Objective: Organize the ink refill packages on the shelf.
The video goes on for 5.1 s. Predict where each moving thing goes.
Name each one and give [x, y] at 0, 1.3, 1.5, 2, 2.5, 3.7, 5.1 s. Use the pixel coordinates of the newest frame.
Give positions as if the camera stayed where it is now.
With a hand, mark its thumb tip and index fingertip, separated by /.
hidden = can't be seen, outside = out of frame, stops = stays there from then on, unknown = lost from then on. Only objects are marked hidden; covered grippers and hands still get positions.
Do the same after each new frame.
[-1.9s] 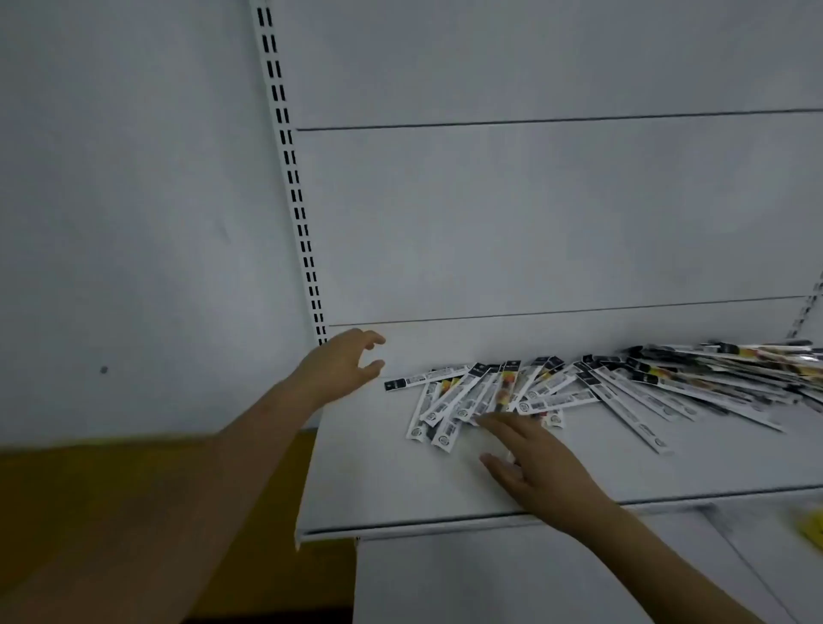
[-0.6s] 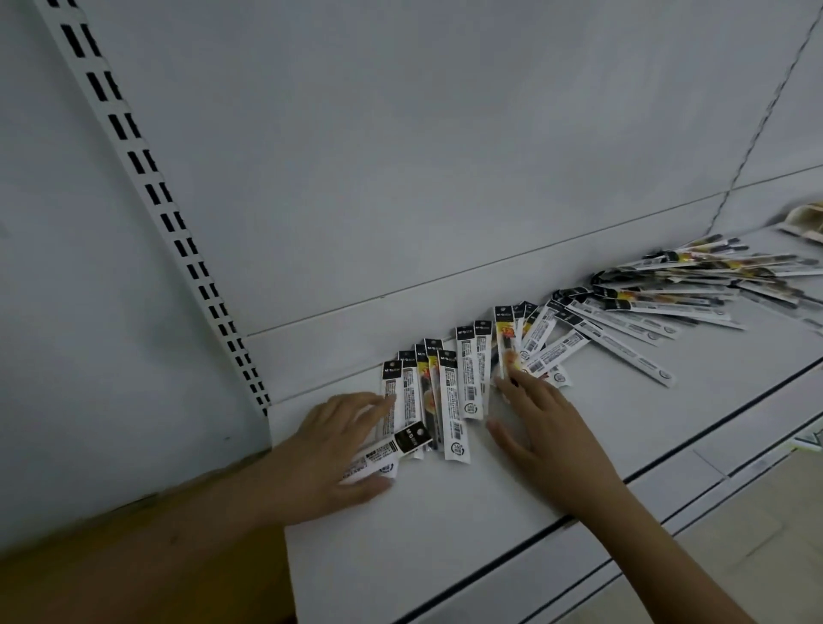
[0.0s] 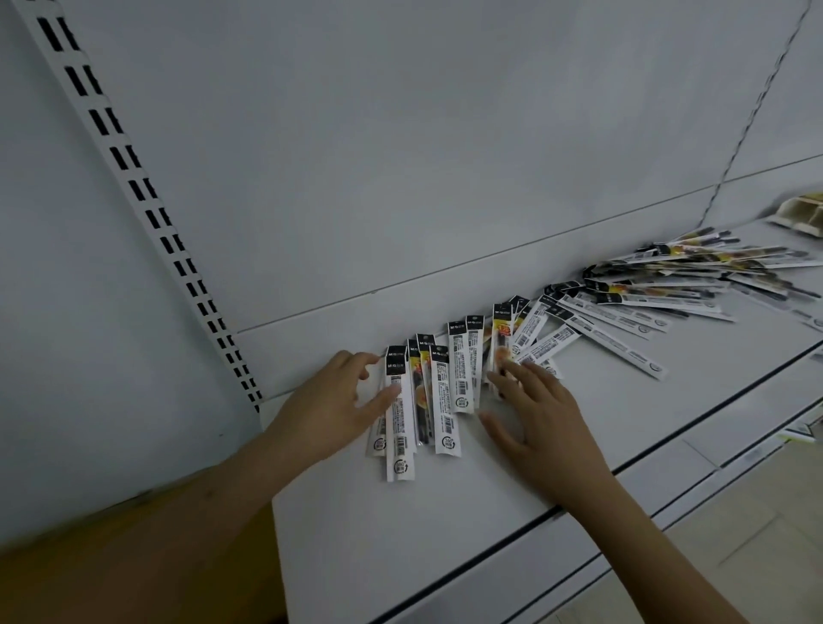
pile of ink refill packets: [559, 335] [637, 294] [646, 296] [706, 286] [692, 278] [689, 285] [699, 290]
left hand: [401, 386]/[382, 350] [531, 358]/[532, 302] [570, 373]/[541, 316] [637, 362]/[602, 313] [693, 333]/[673, 283] [721, 275]/[710, 246] [714, 286]/[695, 255]
right hand: [483, 411]/[489, 371] [593, 368]/[613, 337] [595, 378]/[636, 324] [726, 315]/[734, 273] [754, 304]/[741, 281] [735, 253]/[711, 254] [686, 253]/[673, 258]

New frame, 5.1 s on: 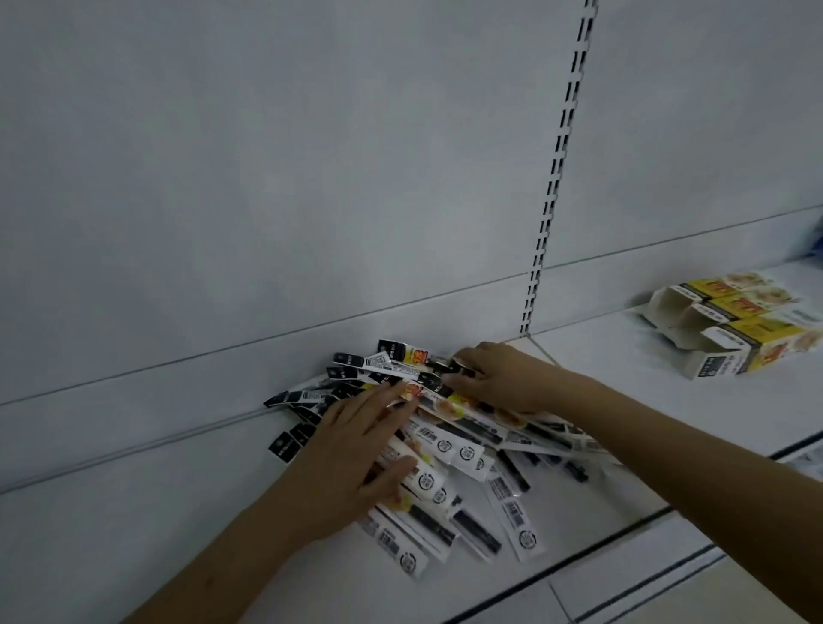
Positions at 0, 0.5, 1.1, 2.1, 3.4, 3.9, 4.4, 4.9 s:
pile of ink refill packets: [424, 444] [406, 458] [425, 446] [420, 452] [391, 464] [401, 437] [395, 449] [394, 458]
left hand: [415, 453]/[419, 393] [400, 468]/[407, 411] [366, 502]/[364, 412] [396, 472]/[351, 402] [376, 585]/[337, 456] [390, 543]/[356, 447] [393, 543]/[346, 441] [382, 535]/[340, 440]
right hand: [445, 375]/[457, 370] [376, 347]/[383, 348] [502, 391]/[503, 352] [520, 425]/[534, 383] [450, 448]/[441, 383] [471, 368]/[485, 363] [495, 390]/[515, 393] [425, 379]/[444, 350]

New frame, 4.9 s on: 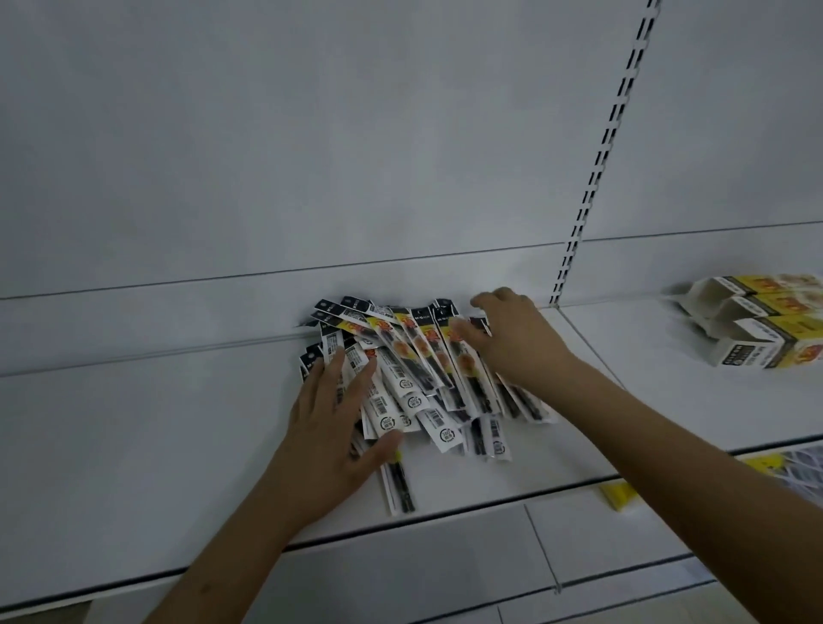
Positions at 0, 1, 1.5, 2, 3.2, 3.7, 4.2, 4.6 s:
pile of ink refill packets: [414, 380] [410, 382] [421, 388] [423, 393] [396, 389] [411, 386] [415, 379] [409, 381]
left hand: [396, 433]/[371, 355] [381, 417]/[363, 357] [359, 355]/[354, 333] [376, 335]/[375, 324] [334, 383]/[308, 350] [338, 383]/[325, 360] [397, 426]/[348, 353] [387, 419]/[354, 342]
right hand: [450, 318]/[472, 300] [360, 201]/[366, 219] [438, 230]/[459, 253] [427, 328]/[445, 311] [361, 312]/[359, 305] [417, 287]/[402, 286] [464, 332]/[483, 336] [432, 326]/[446, 319]

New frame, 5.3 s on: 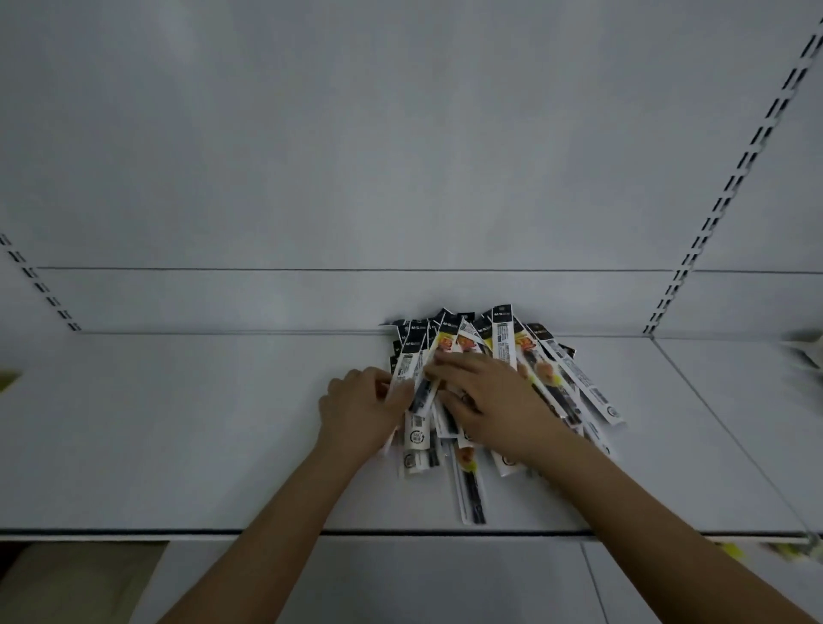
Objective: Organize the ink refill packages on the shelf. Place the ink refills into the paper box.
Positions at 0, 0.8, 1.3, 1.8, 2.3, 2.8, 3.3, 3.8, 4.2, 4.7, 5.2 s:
pile of ink refill packets: [486, 392] [483, 390] [540, 373] stops
bunch of ink refill packets: [409, 380] [366, 357] [354, 353] [336, 369] [304, 328] [328, 332] [691, 304] outside outside outside outside
left hand: [416, 379]/[396, 387] [368, 379]/[365, 358] [362, 376]/[369, 353] [350, 377]/[354, 354] [334, 355]/[323, 334] [367, 358]/[369, 390] [722, 354]/[692, 382] outside outside outside outside
right hand: [440, 393]/[426, 365] [441, 387]/[432, 346] [374, 381]/[385, 370] [386, 325]/[388, 333] [387, 308]/[380, 332] [437, 326]/[430, 331] outside outside outside outside outside

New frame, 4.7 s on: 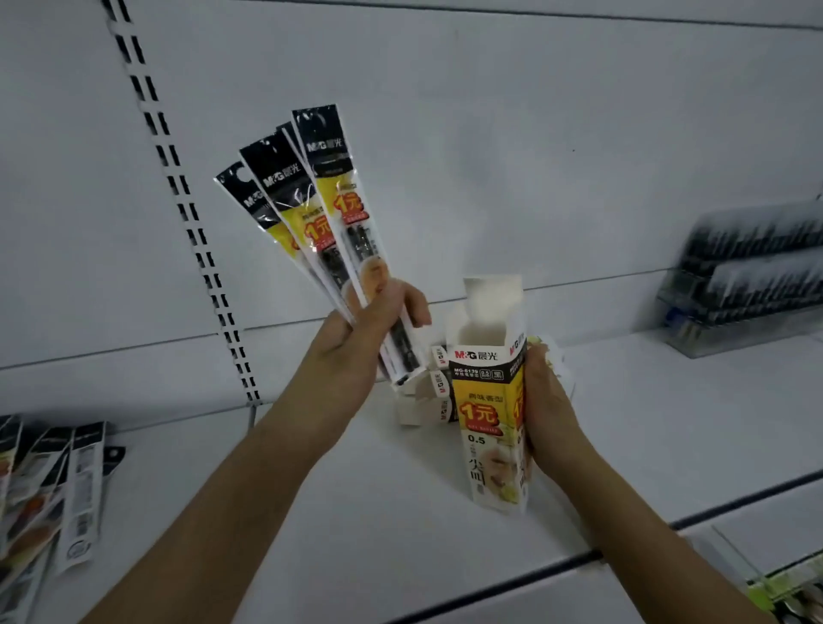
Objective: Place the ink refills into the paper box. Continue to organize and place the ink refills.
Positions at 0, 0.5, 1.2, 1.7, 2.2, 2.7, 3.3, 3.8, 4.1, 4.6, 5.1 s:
bunch of ink refill packets: [334, 244] [469, 199] [480, 223] [457, 238] [483, 272] [491, 333] hidden hidden hidden hidden hidden
yellow and white paper box: [492, 418] [497, 421] [500, 418] [499, 421] [498, 413] [492, 413] [512, 392] [498, 401] [504, 412] [528, 418] [528, 418]
left hand: [395, 274]/[424, 318] [514, 251]/[507, 239] [512, 270]/[521, 258] [504, 279]/[498, 276] [520, 310]/[516, 296] [504, 313]/[507, 307] [492, 379]/[495, 357] [466, 402]/[462, 396] [419, 438]/[434, 428] [334, 537]/[339, 467] outside
right hand: [530, 343]/[469, 369] [535, 343]/[475, 361] [537, 343]/[477, 364] [537, 345]/[481, 363] [537, 342]/[477, 365] [533, 350]/[478, 369] [543, 335]/[501, 373] [498, 444]/[496, 373] [526, 430]/[508, 376] [385, 375]/[382, 332] outside

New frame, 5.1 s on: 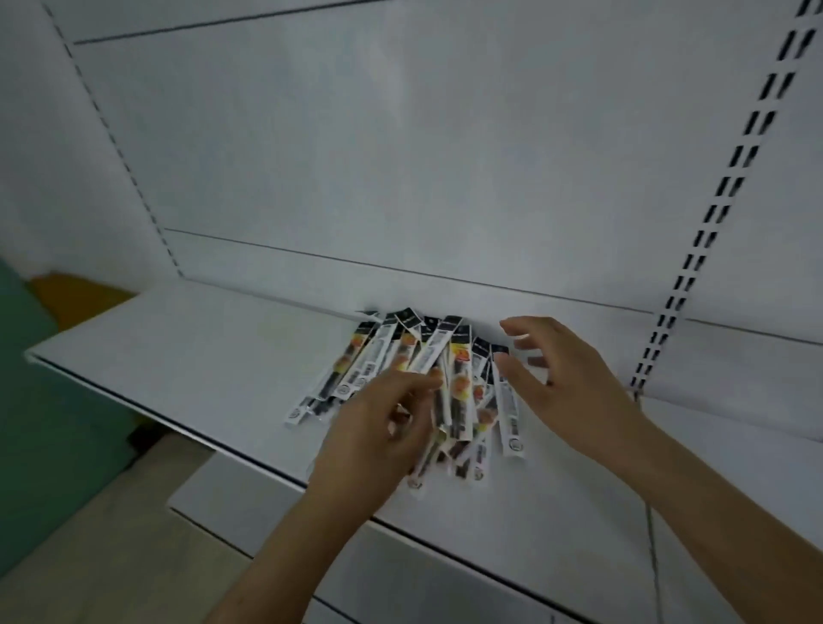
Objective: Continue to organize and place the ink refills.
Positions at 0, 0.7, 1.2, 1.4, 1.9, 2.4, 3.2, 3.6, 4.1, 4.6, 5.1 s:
pile of ink refill packets: [414, 392] [429, 400] [452, 402] stops
bunch of ink refill packets: hidden [335, 350] [312, 318] [298, 296] [306, 311] [315, 312] [317, 312] [433, 311] [808, 427] outside outside
left hand: [429, 401]/[441, 382] [333, 371]/[324, 361] [310, 335]/[315, 323] [304, 329]/[298, 302] [310, 344]/[319, 350] [319, 336]/[322, 330] [324, 344]/[323, 339] [428, 324]/[444, 334] outside outside outside
right hand: [496, 353]/[497, 323] [362, 370]/[378, 348] [364, 367]/[379, 345] [366, 367]/[380, 345] [363, 367]/[386, 341] [296, 326]/[338, 291] [303, 297]/[313, 296] [478, 295]/[482, 283] outside outside outside

